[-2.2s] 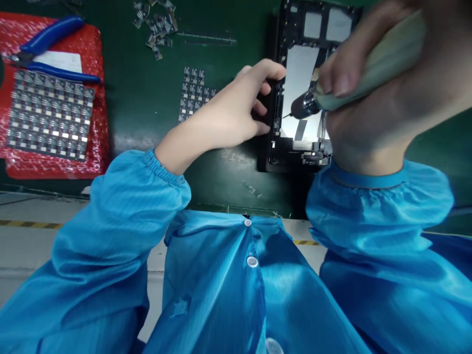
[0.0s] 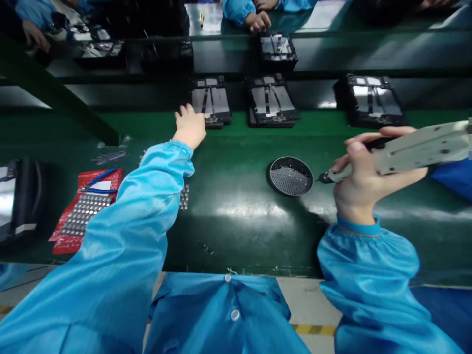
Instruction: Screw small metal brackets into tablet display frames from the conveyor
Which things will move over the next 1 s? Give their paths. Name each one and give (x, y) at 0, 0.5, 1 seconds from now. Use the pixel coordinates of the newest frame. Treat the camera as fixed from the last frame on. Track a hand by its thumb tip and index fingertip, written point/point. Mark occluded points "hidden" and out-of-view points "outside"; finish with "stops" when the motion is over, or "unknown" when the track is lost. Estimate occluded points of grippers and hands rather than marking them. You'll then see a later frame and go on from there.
black tablet display frame: (271, 97) (271, 94) (252, 160)
left hand: (214, 130)/(211, 112) (265, 120)/(259, 104) (224, 202)/(220, 198)

